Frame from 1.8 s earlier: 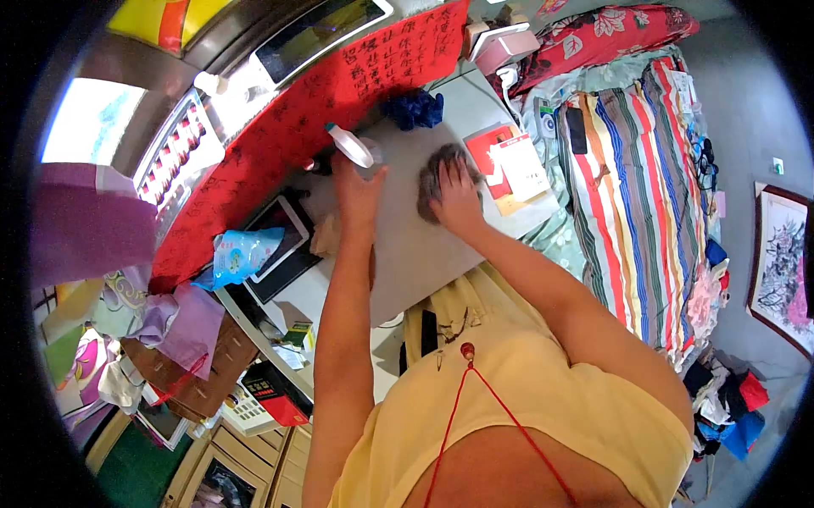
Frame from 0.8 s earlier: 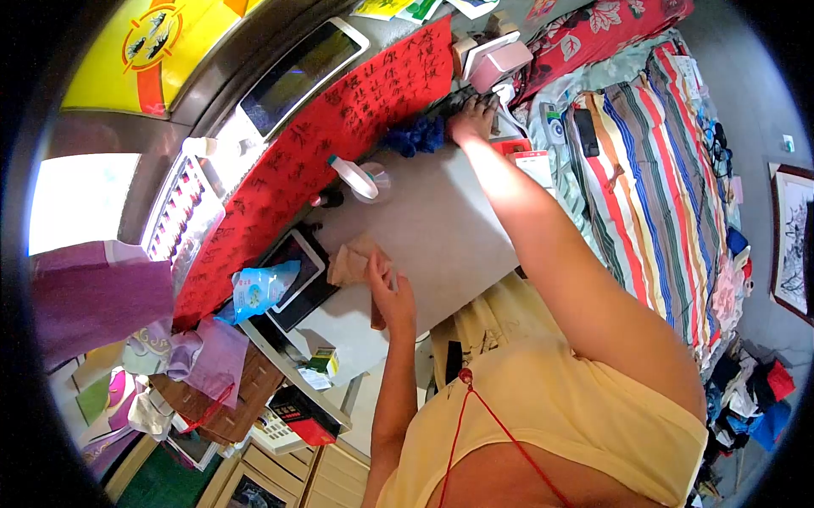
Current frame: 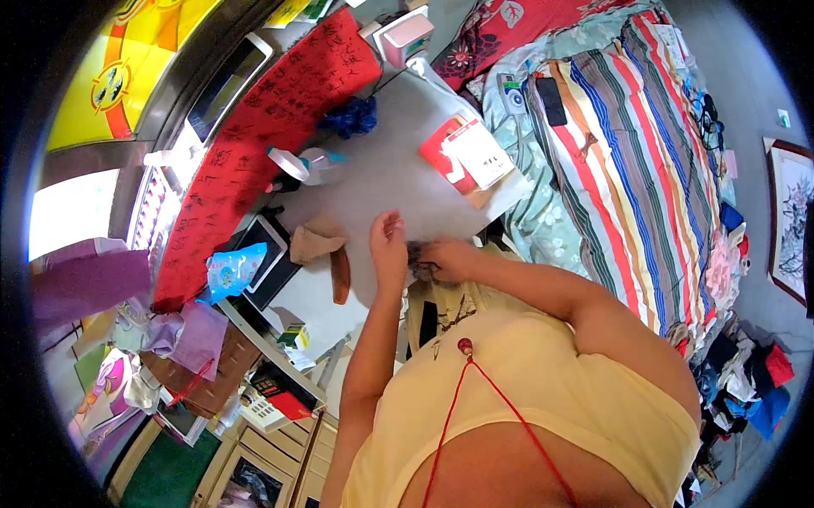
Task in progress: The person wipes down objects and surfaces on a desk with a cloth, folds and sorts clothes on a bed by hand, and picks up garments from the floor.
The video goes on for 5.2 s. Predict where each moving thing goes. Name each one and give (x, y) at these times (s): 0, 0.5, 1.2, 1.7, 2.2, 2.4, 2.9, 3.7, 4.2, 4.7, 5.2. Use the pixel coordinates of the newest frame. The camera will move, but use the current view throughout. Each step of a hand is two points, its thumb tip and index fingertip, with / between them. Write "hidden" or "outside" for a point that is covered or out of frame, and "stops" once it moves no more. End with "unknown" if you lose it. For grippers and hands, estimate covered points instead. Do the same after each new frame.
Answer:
gray cleaning cloth: (421, 262) (529, 181) (521, 179) (478, 179) (401, 114) (406, 99) (478, 177) (498, 175) (484, 206) (476, 136) (556, 262)
stack of red and white booklets: (468, 157) (469, 148) (466, 148) (413, 203) (375, 230) (376, 230) (377, 230) (416, 169) (417, 157) (420, 153) (423, 153)
left hand: (397, 225)/(391, 211) (463, 158)/(461, 170) (467, 148)/(438, 162) (398, 205)/(396, 202) (364, 233)/(356, 226) (367, 235)/(359, 229) (362, 233)/(357, 228) (397, 165)/(393, 165) (403, 154)/(378, 151) (412, 152)/(386, 146) (399, 191)/(388, 185)
right hand: (437, 271)/(422, 256) (517, 175)/(506, 141) (514, 176)/(500, 152) (495, 183)/(471, 153) (405, 137)/(397, 113) (411, 109)/(410, 83) (490, 198)/(474, 171) (500, 196)/(487, 178) (498, 229)/(476, 217) (481, 145)/(470, 127) (552, 255)/(553, 247)

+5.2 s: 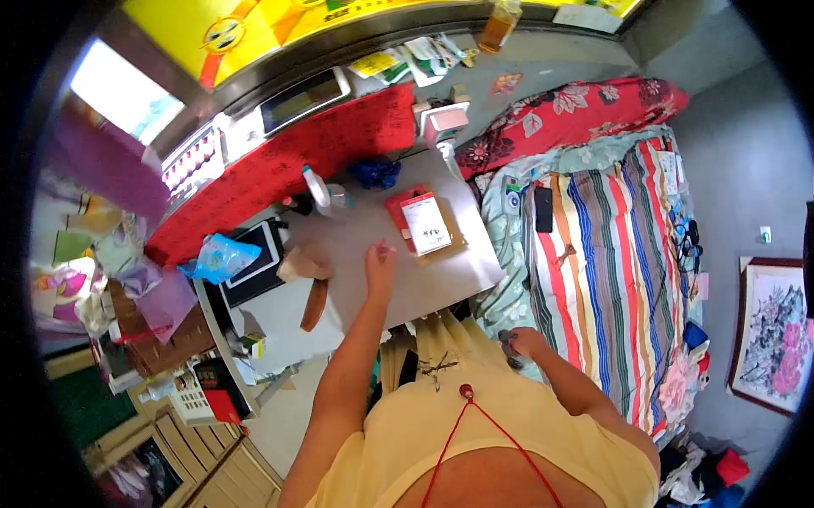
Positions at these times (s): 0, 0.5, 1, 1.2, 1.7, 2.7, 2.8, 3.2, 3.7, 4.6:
gray cleaning cloth: (511, 347) (397, 272) stops
white smartphone: (304, 100) (304, 100) (304, 100) (304, 100) (290, 103) (417, 369) (429, 382) (388, 363) (354, 339) (305, 110)
left hand: (393, 249)/(385, 240) (406, 316)/(408, 310) (370, 307)/(370, 304) (404, 329)/(402, 323) (365, 346)/(365, 337) (379, 368)/(387, 323) (440, 392)/(416, 339) (354, 373)/(390, 336) (320, 346)/(362, 321) (308, 280)/(328, 256)
right hand: (509, 342)/(512, 336) (397, 293)/(395, 262) (398, 276)/(388, 256) (355, 187)/(342, 161) (318, 111)/(322, 81) (385, 394)/(345, 363) (377, 385)/(333, 356) (358, 323)/(329, 287) (406, 380)/(379, 359) (321, 91)/(330, 102)

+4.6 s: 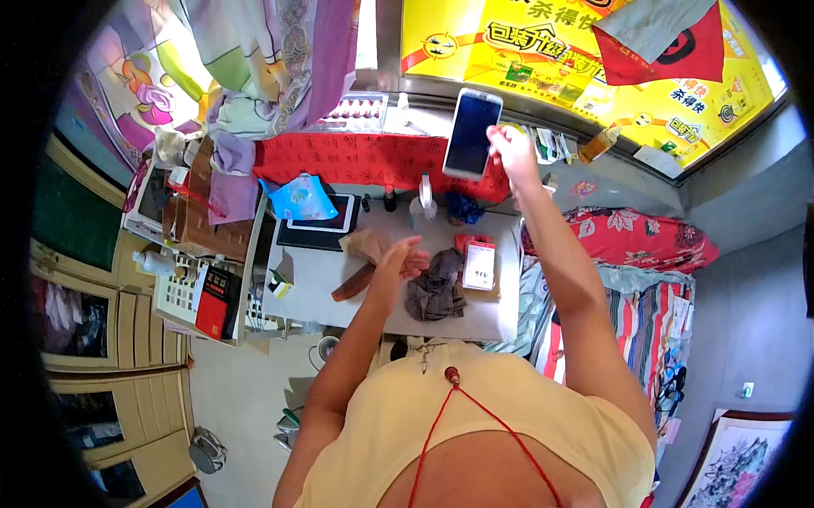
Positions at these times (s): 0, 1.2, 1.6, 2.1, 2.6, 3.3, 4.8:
white smartphone: (472, 133) (464, 95) stops
left hand: (402, 244)/(419, 239) (418, 284)/(425, 284) (463, 309)/(465, 306) (457, 386)/(455, 382) (468, 403)/(467, 397) (436, 485)/(436, 478) (496, 504)/(496, 498)
right hand: (488, 129)/(487, 139) (500, 191)/(497, 182) (532, 358)/(528, 357) (540, 350)/(536, 351) (507, 363)/(506, 365) (483, 398)/(484, 396) (411, 432)/(413, 427)

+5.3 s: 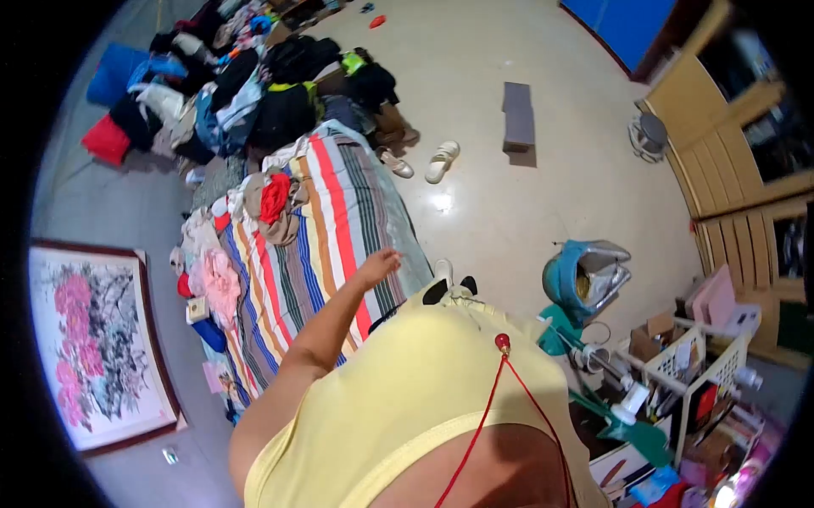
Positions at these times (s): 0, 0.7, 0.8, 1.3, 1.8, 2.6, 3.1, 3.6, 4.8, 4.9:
beige garment: (277, 218) (277, 218) (277, 218) (277, 218) (272, 209) (279, 218) (270, 192) (267, 185) (267, 178) (257, 179)
red garment: (275, 198) (275, 198) (275, 198) (275, 198) (280, 205) (222, 176) (261, 150) (230, 169) (268, 134) (277, 137)
left hand: (397, 256)/(400, 259) (356, 217)/(361, 221) (350, 210)/(355, 213) (344, 230)/(352, 228) (327, 253)/(332, 250) (299, 211)/(295, 218) (224, 177)/(226, 182) (199, 165)/(209, 165) (219, 164)/(216, 164) (207, 161)/(206, 161)
right hand: (548, 356)/(545, 359) (554, 241)/(555, 246) (550, 209)/(553, 214) (338, 139)/(336, 137) (294, 208)/(281, 203) (223, 163)/(230, 173) (253, 132)/(250, 132) (238, 166)/(227, 166) (243, 123)/(249, 129) (249, 129)/(257, 135)

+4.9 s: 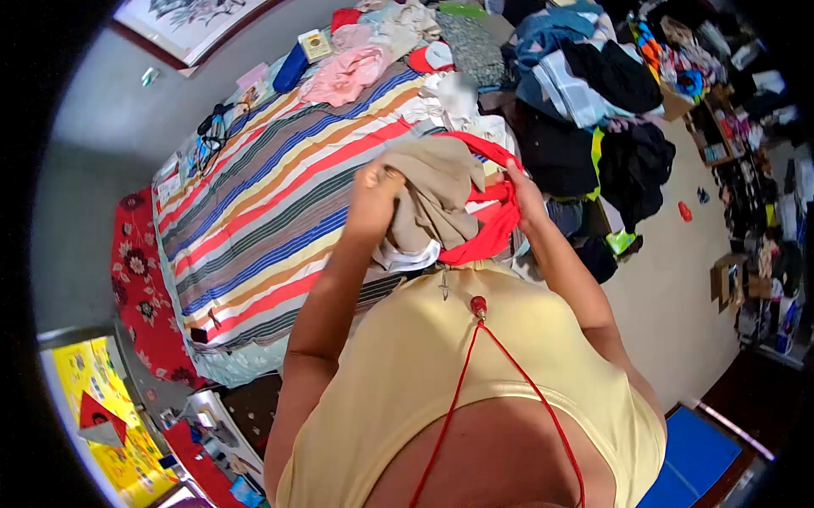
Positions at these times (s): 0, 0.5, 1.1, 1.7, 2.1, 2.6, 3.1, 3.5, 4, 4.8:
beige garment: (430, 190) (381, 170) (287, 216) (364, 226) (363, 214) stops
red garment: (496, 210) (531, 198) (539, 219) (456, 177) (411, 151) (388, 133) (396, 133) (420, 178) (389, 212) (537, 337)
pink garment: (343, 74) (343, 74) (343, 74) (343, 74) (343, 74) (343, 74) (344, 81) (371, 161) (373, 167) (500, 271)
left hand: (410, 170)/(415, 154) (182, 167)/(194, 143) (220, 200)/(231, 187) (319, 214)/(323, 217) (317, 216)/(320, 212) (365, 221)/(344, 203) (358, 223)/(345, 201) (360, 219)/(343, 201) (376, 212)/(361, 187) (512, 257)/(526, 243)
right hand: (511, 162)/(499, 179) (557, 190)/(552, 205) (526, 197)/(527, 196) (457, 170)/(458, 158) (424, 145)/(414, 138) (369, 109)/(359, 108) (363, 106)/(361, 104) (430, 212)/(419, 212) (409, 230)/(393, 206) (544, 347)/(551, 321)

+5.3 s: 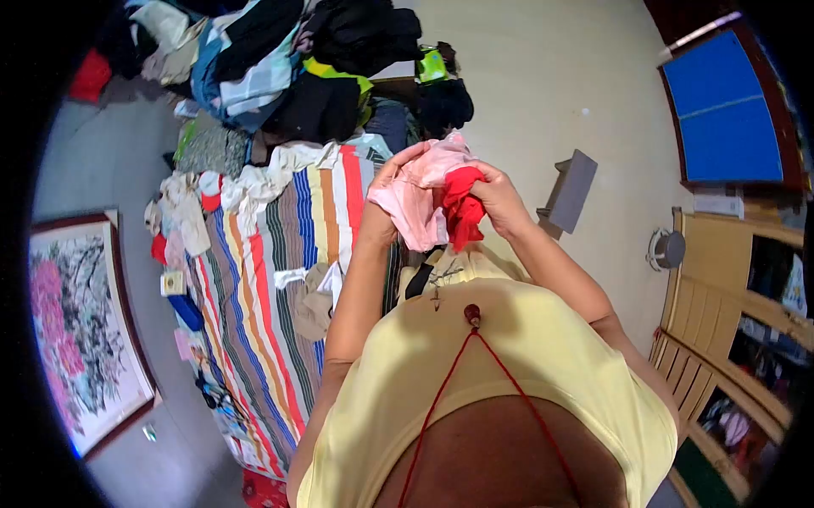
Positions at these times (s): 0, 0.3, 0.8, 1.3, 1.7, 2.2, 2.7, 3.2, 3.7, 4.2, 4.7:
red garment: (463, 203) (496, 191) (566, 183) (645, 147) (643, 97) (633, 31) outside outside outside outside outside
pink garment: (417, 190) (447, 174) (552, 139) (640, 101) (633, 61) outside outside outside outside outside outside
left hand: (417, 172)/(421, 145) (406, 154)/(408, 139) (531, 106)/(539, 115) (608, 76)/(611, 73) (605, 35)/(607, 38) outside outside outside outside outside outside
right hand: (462, 184)/(453, 174) (496, 171)/(491, 158) (573, 158)/(570, 126) (646, 133)/(645, 106) (647, 80)/(640, 67) (644, 33)/(640, 29) outside outside outside outside outside

